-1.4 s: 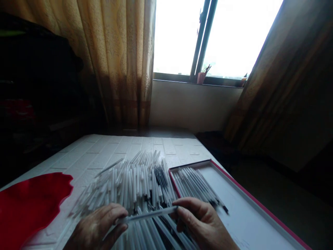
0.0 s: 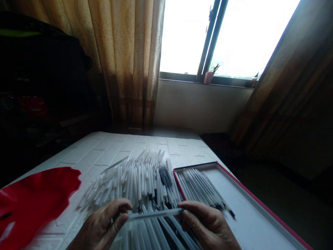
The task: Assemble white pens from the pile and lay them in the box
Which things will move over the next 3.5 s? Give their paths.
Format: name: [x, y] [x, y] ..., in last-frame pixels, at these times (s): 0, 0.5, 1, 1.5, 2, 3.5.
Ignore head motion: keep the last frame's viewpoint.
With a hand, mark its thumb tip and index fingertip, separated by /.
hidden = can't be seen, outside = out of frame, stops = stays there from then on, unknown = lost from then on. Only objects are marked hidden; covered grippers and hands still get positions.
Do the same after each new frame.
left hand: [129, 215]/[133, 210] [131, 224]/[131, 215] [131, 224]/[133, 208] [130, 224]/[132, 208] [129, 225]/[134, 209] [129, 214]/[118, 236]
right hand: [184, 212]/[175, 208] [182, 209]/[175, 211] [182, 209]/[174, 211] [177, 214]/[174, 210] [182, 210]/[175, 210] [196, 218]/[185, 216]

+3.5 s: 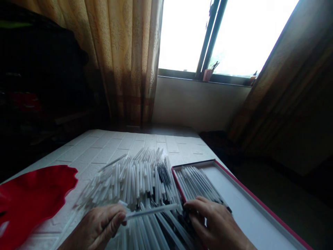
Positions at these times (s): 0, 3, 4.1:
white pen: [151, 210] [182, 195] [189, 193]
left hand: [127, 212]/[116, 234] [118, 206]/[112, 227] [121, 207]/[124, 208]
right hand: [194, 215]/[183, 213] [200, 211]/[192, 207] [196, 198]/[204, 217]

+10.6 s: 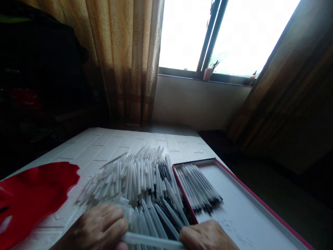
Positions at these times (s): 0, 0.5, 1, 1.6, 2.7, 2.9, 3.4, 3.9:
white pen: [153, 242] hidden hidden [177, 219] hidden hidden hidden hidden

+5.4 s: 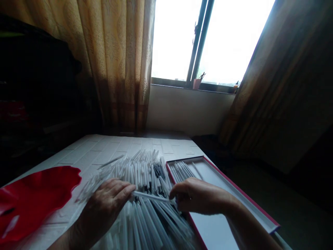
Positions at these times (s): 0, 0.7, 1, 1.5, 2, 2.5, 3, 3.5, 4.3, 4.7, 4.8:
white pen: [151, 197] [133, 174] [133, 175] [134, 176] [140, 183] [147, 195] [145, 206] [161, 173] hidden hidden hidden
left hand: [127, 192]/[135, 189] [117, 182]/[119, 173] [118, 183]/[119, 174] [118, 183]/[121, 176] [123, 187]/[126, 181] [130, 195]/[135, 190] [138, 207]/[133, 210] [125, 189]/[121, 202] [121, 191]/[128, 190] unknown
right hand: [182, 210]/[171, 206] [201, 188]/[199, 194] [199, 196]/[197, 195] [191, 199]/[191, 192] [188, 195]/[185, 196] [164, 195]/[161, 192] [152, 210]/[159, 222] [168, 180]/[173, 186] [186, 177]/[195, 190] [205, 174]/[207, 174] [204, 176]/[206, 173]

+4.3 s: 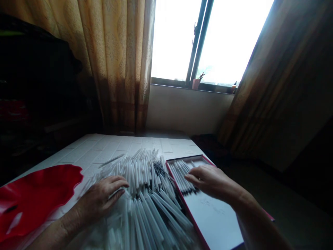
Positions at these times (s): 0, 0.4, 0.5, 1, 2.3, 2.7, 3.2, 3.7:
right hand: [186, 175]/[194, 188] [204, 172]/[206, 172] [203, 174]/[204, 171] [202, 181]/[203, 176] [158, 174]/[164, 187] [157, 184]/[164, 194] [160, 190]/[158, 190] [160, 184]/[162, 196]

